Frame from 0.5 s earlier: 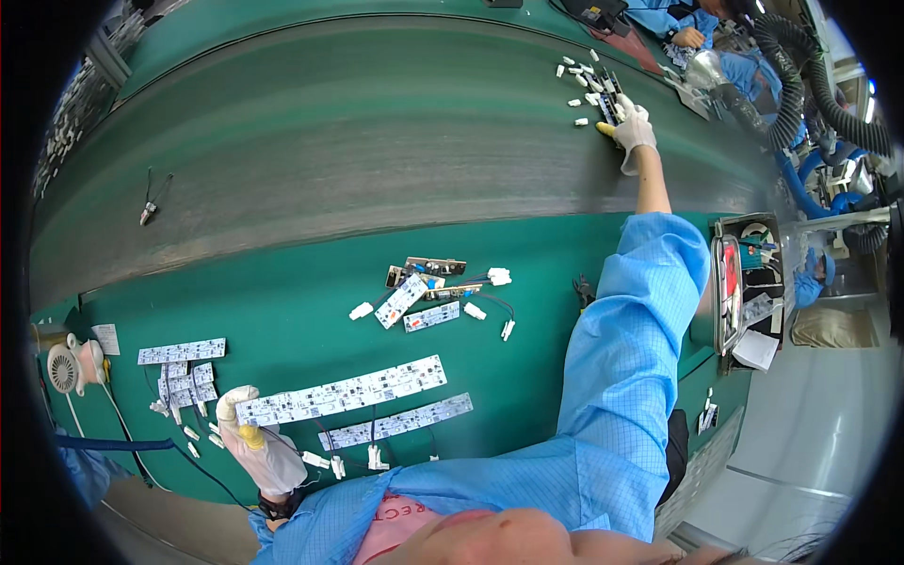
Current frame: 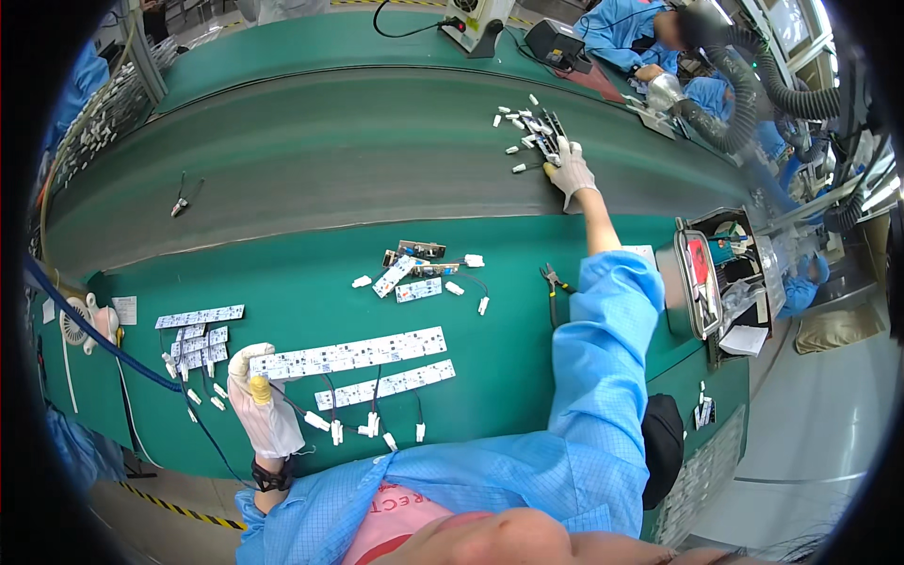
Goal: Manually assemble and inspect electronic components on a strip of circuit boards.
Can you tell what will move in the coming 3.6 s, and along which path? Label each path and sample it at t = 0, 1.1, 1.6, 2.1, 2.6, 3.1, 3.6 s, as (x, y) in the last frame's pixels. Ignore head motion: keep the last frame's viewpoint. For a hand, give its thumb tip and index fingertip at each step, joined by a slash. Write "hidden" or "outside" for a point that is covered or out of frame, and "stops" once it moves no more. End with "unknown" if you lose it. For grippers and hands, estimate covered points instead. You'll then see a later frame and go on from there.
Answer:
long white circuit board strip with wires: (347, 355) (263, 350) (306, 372) (314, 366) (319, 365) (340, 381) (376, 379)
bunch of circuit board strips with white connectors: (547, 137) (341, 381) (352, 415) stops
left hand: (251, 377)/(258, 349) (169, 421)/(178, 375) (200, 416)/(210, 371) (201, 415)/(218, 374) (203, 411)/(221, 370) (258, 404)/(258, 366) (326, 427)/(305, 376)
right hand: (544, 161)/(557, 136) (415, 358)/(385, 347) (438, 384)/(396, 343) (408, 345)/(392, 325) (409, 343)/(395, 325) (439, 356)/(416, 324) (480, 353)/(462, 314)

